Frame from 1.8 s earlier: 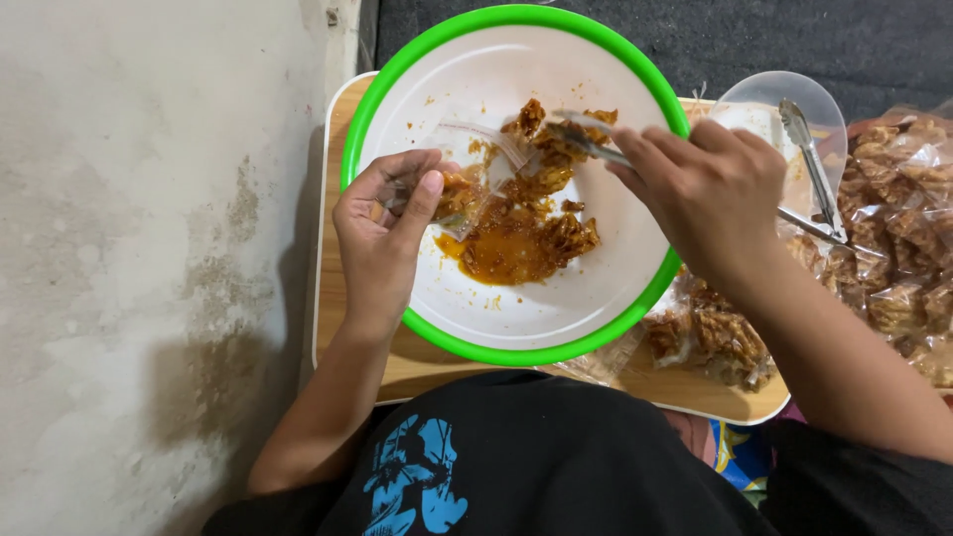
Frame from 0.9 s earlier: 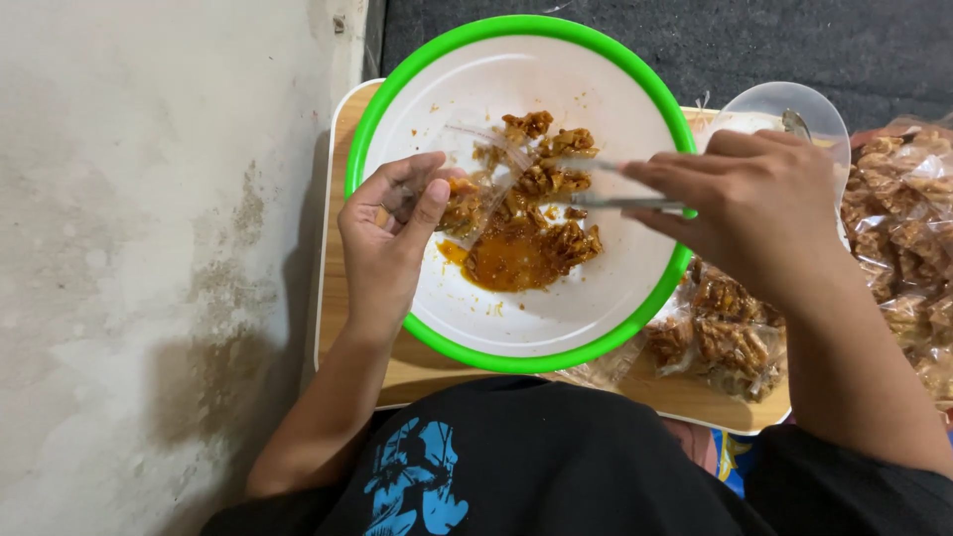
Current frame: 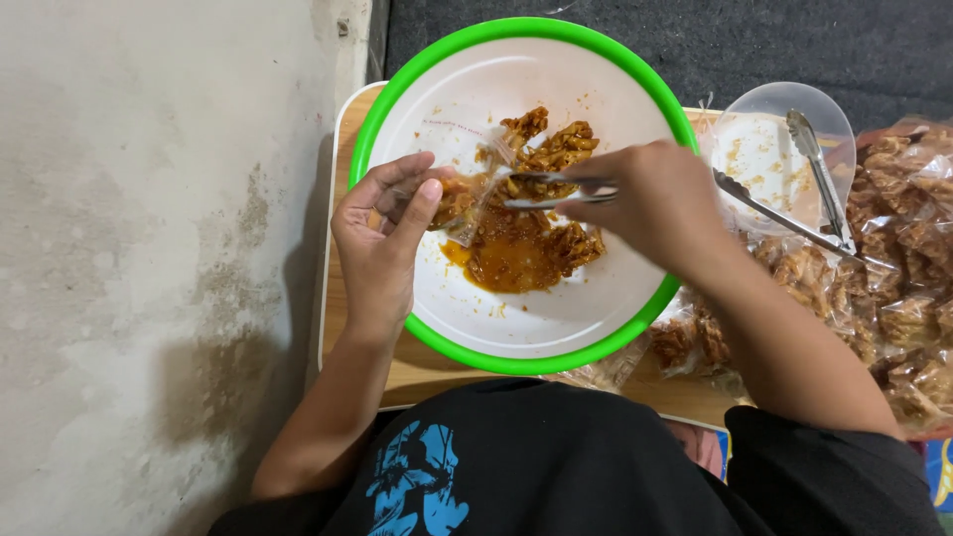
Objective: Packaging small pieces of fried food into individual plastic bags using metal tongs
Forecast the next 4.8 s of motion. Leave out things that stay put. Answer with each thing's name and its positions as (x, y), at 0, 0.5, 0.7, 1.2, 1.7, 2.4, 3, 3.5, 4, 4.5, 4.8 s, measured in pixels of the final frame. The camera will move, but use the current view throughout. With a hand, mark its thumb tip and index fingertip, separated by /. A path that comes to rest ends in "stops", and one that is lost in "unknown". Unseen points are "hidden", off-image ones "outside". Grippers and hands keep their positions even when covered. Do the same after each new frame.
metal tongs: (587, 189) (602, 177) (606, 184) (646, 134) (638, 180) (589, 175) (621, 178) (597, 166) (580, 155) (650, 193) (624, 207)
right hand: (567, 209)/(565, 175) (618, 194)/(614, 187) (628, 203)/(620, 194) (622, 161)/(638, 114) (621, 195)/(622, 173) (586, 185)/(606, 174) (613, 194)/(616, 179) (582, 173)/(598, 172) (570, 155)/(582, 152) (628, 199)/(641, 194) (614, 218)/(628, 216)

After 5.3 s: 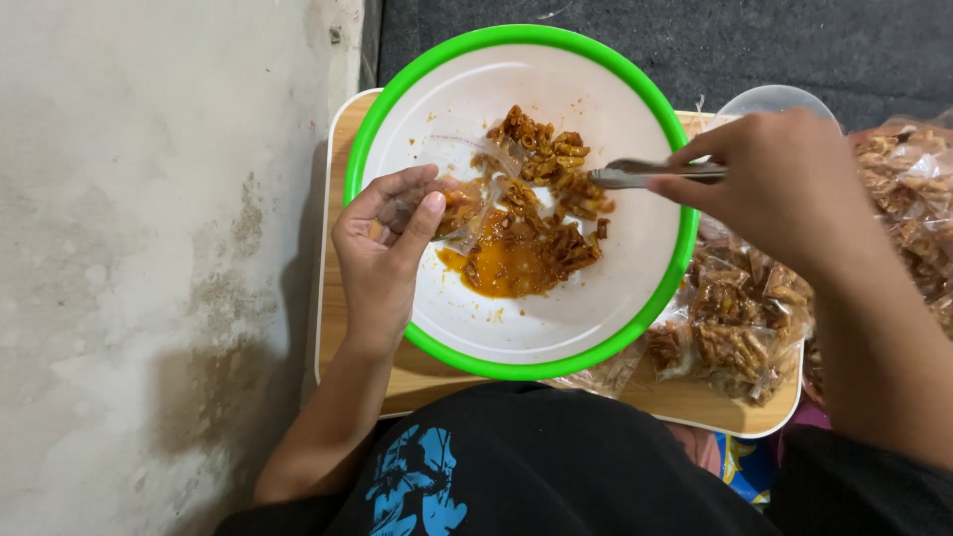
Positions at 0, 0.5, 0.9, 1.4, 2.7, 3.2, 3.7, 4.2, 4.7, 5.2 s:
metal tongs: (673, 174) (658, 208) (645, 224) (738, 179) (655, 188) (631, 193) (595, 219) (622, 210) (624, 211) (609, 208)
clear plastic bag with fried food: (462, 203) (461, 201) (465, 202) (481, 209) (488, 212) (488, 216) (488, 220) (489, 223) (487, 223) (479, 218)
left hand: (440, 199)/(433, 173) (442, 196)/(432, 168) (448, 199)/(434, 173) (473, 212)/(458, 174) (483, 231)/(479, 184) (490, 240)/(483, 185) (492, 232)/(486, 191) (480, 222)/(485, 201) (478, 219)/(480, 202) (463, 208)/(464, 202)
right hand: (650, 187)/(672, 174) (637, 217)/(663, 203) (627, 238)/(657, 228) (718, 194)/(733, 158) (653, 212)/(653, 161) (609, 212)/(611, 171) (582, 221)/(579, 211) (605, 223)/(609, 198) (604, 228)/(603, 192) (628, 208)/(603, 202)

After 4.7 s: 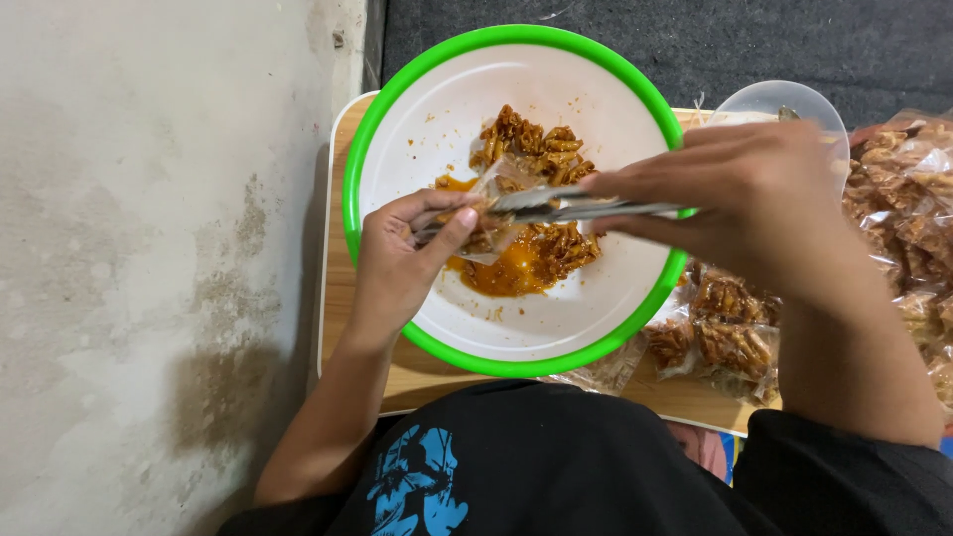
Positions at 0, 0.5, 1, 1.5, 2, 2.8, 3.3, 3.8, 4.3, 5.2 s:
metal tongs: (610, 203) (606, 203) (692, 147) (633, 163) (624, 163) (654, 140) (657, 190) (674, 179) stops
clear plastic bag with fried food: (482, 219) (475, 214) (480, 204) (481, 202) (482, 208) (482, 212) (483, 217) (508, 230) (514, 224) (503, 202)
left hand: (474, 215)/(476, 198) (458, 203)/(460, 198) (460, 199)/(462, 177) (466, 211)/(470, 180) (474, 222)/(482, 189) (468, 210)/(481, 191) (457, 203)/(457, 202) (494, 206)/(499, 204) (509, 231)/(513, 191) (471, 193)/(475, 196)
right hand: (597, 221)/(594, 185) (627, 203)/(602, 197) (688, 167)/(689, 119) (637, 189)/(637, 146) (616, 180)/(619, 133) (653, 162)/(651, 119) (650, 237)/(648, 151) (553, 181)/(568, 186) (528, 175)/(528, 194) (624, 180)/(635, 156)

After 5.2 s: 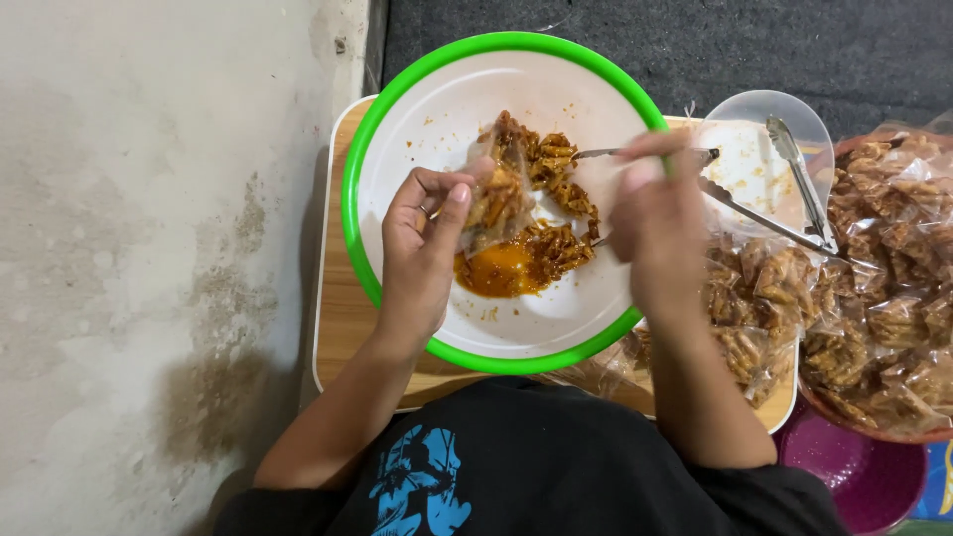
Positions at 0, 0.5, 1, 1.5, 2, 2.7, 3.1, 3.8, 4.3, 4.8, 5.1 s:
clear plastic bag with fried food: (494, 197) (537, 209) (530, 214) (530, 201) (546, 195) (546, 189) (550, 195) (588, 243) (546, 221) stops
left hand: (463, 187)/(467, 191) (482, 206)/(476, 133) (503, 200)/(507, 200) (487, 189)/(491, 197) (507, 199)/(504, 213) (517, 207)/(500, 238) (518, 220)/(491, 229) (548, 262)/(570, 244) (534, 222)/(525, 163) (513, 192)/(537, 185) (511, 199)/(538, 188)
right hand: (611, 178)/(622, 154) (527, 240)/(553, 189) (548, 243)/(557, 212) (577, 189)/(575, 190) (604, 189)/(592, 198) (603, 193)/(598, 221) (603, 204)/(616, 241) (628, 174)/(582, 186) (562, 230)/(563, 199) (590, 188)/(583, 201) (571, 191)/(576, 194)

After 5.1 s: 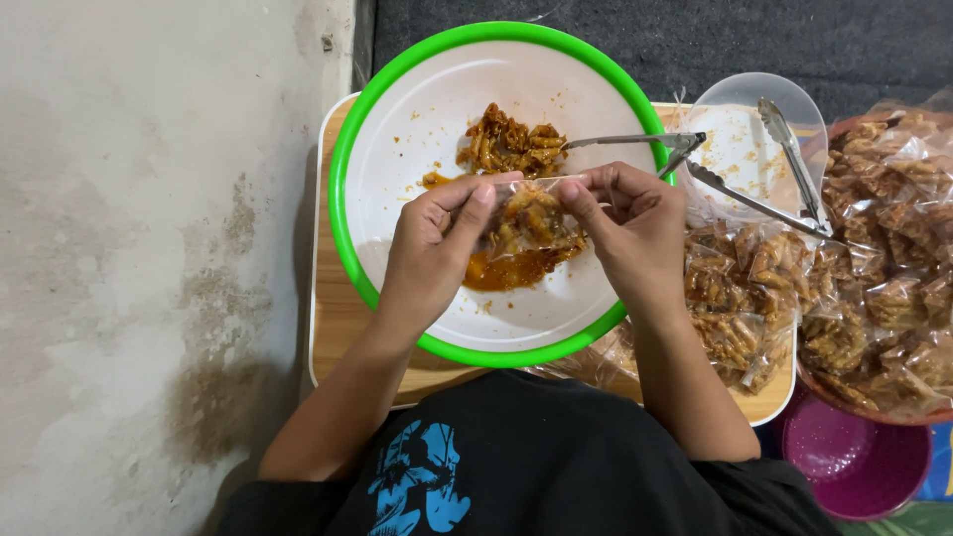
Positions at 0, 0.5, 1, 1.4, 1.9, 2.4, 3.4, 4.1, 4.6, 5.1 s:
clear plastic bag with fried food: (529, 217) (698, 209) (743, 310) (730, 314) stops
empty clear plastic bag: hidden hidden hidden hidden hidden hidden (605, 354) (613, 344) (695, 269) (581, 238)
left hand: (495, 191)/(522, 178) (479, 190)/(481, 158) (458, 194)/(464, 178) (455, 194)/(462, 182) (455, 192)/(464, 181) (453, 188)/(461, 178) (449, 195)/(463, 182) (447, 198)/(464, 185) (469, 209)/(484, 197) (539, 249)/(558, 223)
right hand: (557, 181)/(563, 184) (734, 192)/(742, 193) (802, 289)/(825, 286) (800, 224)/(778, 221) (718, 201)/(714, 197) (750, 229)/(721, 177) (632, 326)/(647, 320) (641, 309)/(650, 309) (732, 281)/(733, 286) (621, 261)/(623, 232)

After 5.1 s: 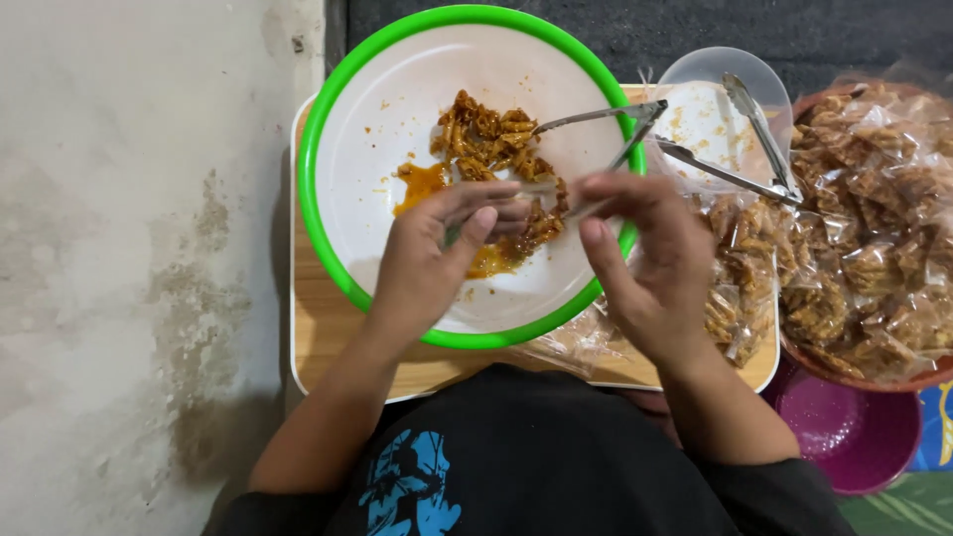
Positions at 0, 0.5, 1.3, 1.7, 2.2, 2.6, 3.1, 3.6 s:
metal tongs: (605, 138) (605, 138) (605, 138) (605, 138) (605, 138) (591, 151) (585, 176) (662, 137)
empty clear plastic bag: (543, 201) (494, 206) (478, 169) (468, 177) (451, 155) (445, 148) stops
left hand: (503, 215)/(522, 191) (502, 213)/(497, 168) (472, 184)/(469, 152) (449, 153)/(467, 131) (423, 144)/(424, 134) (403, 147)/(408, 138) (407, 150)/(409, 134) (411, 152)/(413, 131)
right hand: (583, 220)/(583, 190) (519, 187)/(520, 188) (506, 195)/(490, 164) (510, 204)/(462, 190) (567, 145)/(541, 117) (600, 196)/(574, 98) (569, 208)/(599, 178) (627, 171)/(647, 111)

